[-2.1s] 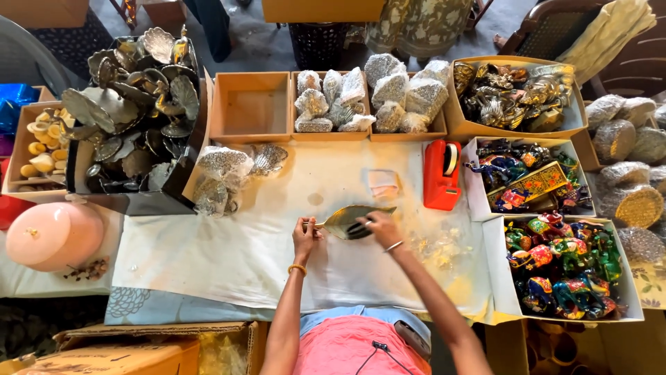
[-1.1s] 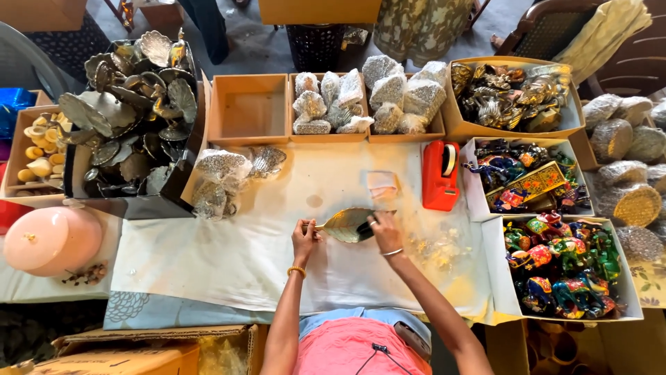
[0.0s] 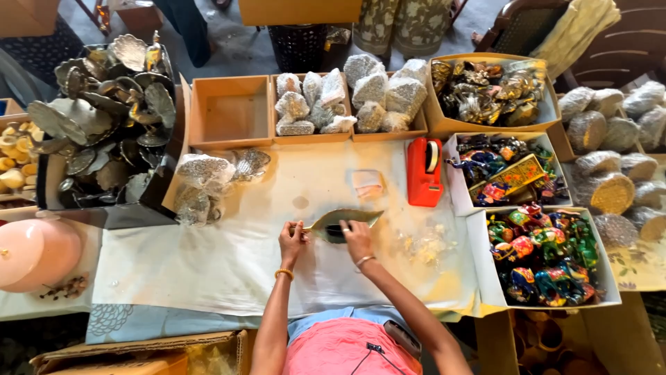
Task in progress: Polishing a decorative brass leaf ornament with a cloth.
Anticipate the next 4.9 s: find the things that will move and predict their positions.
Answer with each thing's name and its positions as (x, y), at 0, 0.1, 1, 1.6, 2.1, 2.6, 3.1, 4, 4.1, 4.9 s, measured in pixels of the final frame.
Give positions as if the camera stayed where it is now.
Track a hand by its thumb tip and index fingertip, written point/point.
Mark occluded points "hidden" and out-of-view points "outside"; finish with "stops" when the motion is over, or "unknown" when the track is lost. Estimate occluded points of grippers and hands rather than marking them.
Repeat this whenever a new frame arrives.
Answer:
black brush: (337, 230) (324, 227) (348, 233) (339, 230) (357, 221) (336, 217) (366, 214) (354, 212) (349, 215) (357, 213)
right hand: (350, 233)/(342, 221) (336, 233)/(328, 219) (355, 225)/(346, 220) (350, 228)/(343, 218) (372, 221)/(367, 209) (346, 223)/(340, 209) (374, 217)/(370, 206) (361, 217)/(356, 206) (358, 218)/(354, 208) (369, 216)/(362, 204)

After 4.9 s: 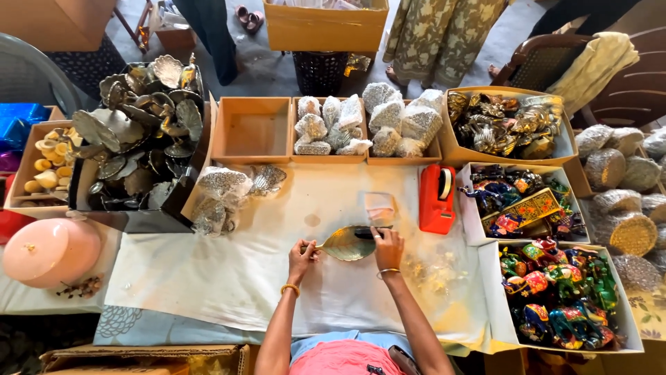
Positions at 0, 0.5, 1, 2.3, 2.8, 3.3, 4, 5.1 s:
black brush: (366, 233) (339, 251) (336, 244) (359, 251) (336, 251) (371, 229) (407, 230) (347, 234)
left hand: (313, 240)/(313, 246) (314, 241)/(313, 248) (313, 240)/(313, 248) (313, 241)/(312, 249) (312, 241)/(311, 248) (319, 247)/(317, 251) (331, 257)/(328, 256) (334, 262)/(330, 273)
right hand: (377, 237)/(372, 225) (348, 254)/(341, 243) (346, 244)/(342, 237) (368, 245)/(362, 240) (345, 252)/(340, 241) (380, 237)/(380, 225) (404, 235)/(410, 228) (353, 237)/(347, 226)

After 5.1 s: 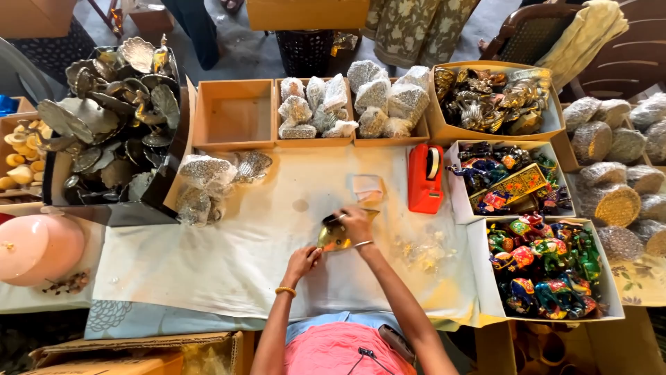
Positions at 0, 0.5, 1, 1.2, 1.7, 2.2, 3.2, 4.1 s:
black brush: (334, 220) (365, 210) (376, 212) (366, 222) (343, 236) (347, 219) (327, 237) (321, 252)
left hand: (322, 248)/(319, 259) (321, 246)/(320, 257) (320, 246)/(320, 258) (321, 246)/(322, 259) (320, 247)/(320, 259) (322, 247)/(321, 259) (321, 256)/(321, 252) (274, 233)/(303, 229)
right hand: (340, 223)/(334, 212) (373, 213)/(373, 208) (372, 216)/(382, 218) (361, 229)/(370, 219) (341, 249)/(350, 224) (342, 228)/(350, 217) (326, 250)/(330, 229) (318, 265)/(320, 240)

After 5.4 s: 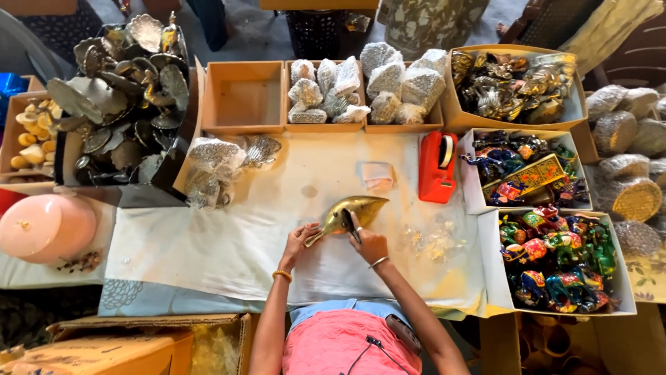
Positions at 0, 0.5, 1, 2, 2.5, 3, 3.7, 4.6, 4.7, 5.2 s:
black brush: (349, 222) (359, 203) (342, 212) (371, 222) (369, 219) (361, 221) (359, 208) (371, 215) (367, 221) (371, 215)
left hand: (308, 223)/(319, 223) (319, 235)/(323, 229) (323, 242)/(322, 226) (323, 241)/(323, 227) (322, 234)/(323, 229) stops
right hand: (351, 231)/(357, 208) (353, 211)/(362, 206) (341, 217)/(349, 198) (366, 232)/(383, 215) (360, 230)/(381, 212) (358, 234)/(366, 211) (354, 221)/(363, 198) (362, 224)/(379, 207) (360, 231)/(375, 221) (366, 227)/(372, 203)

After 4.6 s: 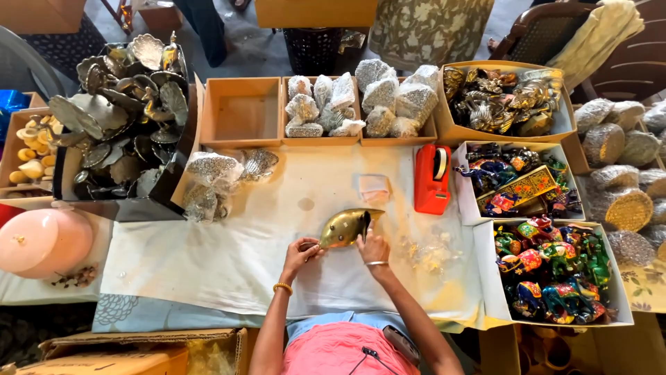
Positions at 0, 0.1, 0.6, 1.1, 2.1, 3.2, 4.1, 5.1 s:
brass leaf ornament: (346, 226) (346, 227) (346, 227) (349, 226) (350, 227) (359, 215) stops
black brush: (365, 225) (361, 231) (364, 225) (336, 245) (411, 218) stops
small pale pink cloth: (374, 189) (374, 189) (374, 189) (374, 189) (376, 189) (350, 215) (365, 202) (346, 220)
left hand: (317, 245)/(318, 241) (317, 245)/(318, 241) (317, 244)/(318, 240) (318, 242)/(322, 240) (326, 242)/(326, 248) (344, 229)/(336, 233) (348, 238)/(338, 240) (332, 227)/(336, 241)
right hand: (357, 234)/(373, 218) (355, 242)/(369, 232) (361, 237)/(366, 214) (339, 258)/(344, 235) (376, 185)/(394, 193) (351, 222)/(346, 208) (371, 199)/(362, 193) (351, 230)/(340, 217)

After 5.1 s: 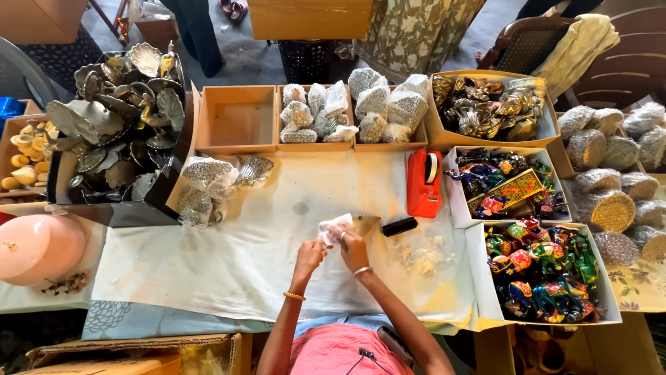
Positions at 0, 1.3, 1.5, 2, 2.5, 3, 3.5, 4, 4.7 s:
small pale pink cloth: (335, 228) (354, 216) (352, 229) (349, 232) (348, 240) (372, 228) (365, 231) (360, 216) (369, 213)
left hand: (322, 236)/(326, 249) (336, 243)/(332, 248) (332, 241)/(330, 244) (332, 241)/(328, 247) (327, 241)/(326, 246) (328, 246)/(326, 253) (330, 244)/(335, 253) (342, 255)/(343, 251) (335, 254)/(336, 247)
right hand: (340, 238)/(330, 225) (354, 222)/(354, 206) (345, 240)/(345, 221) (338, 246)/(338, 229) (348, 251)/(340, 238) (377, 235)/(377, 225) (368, 233)/(365, 223) (359, 219)/(359, 208) (372, 212)/(372, 202)

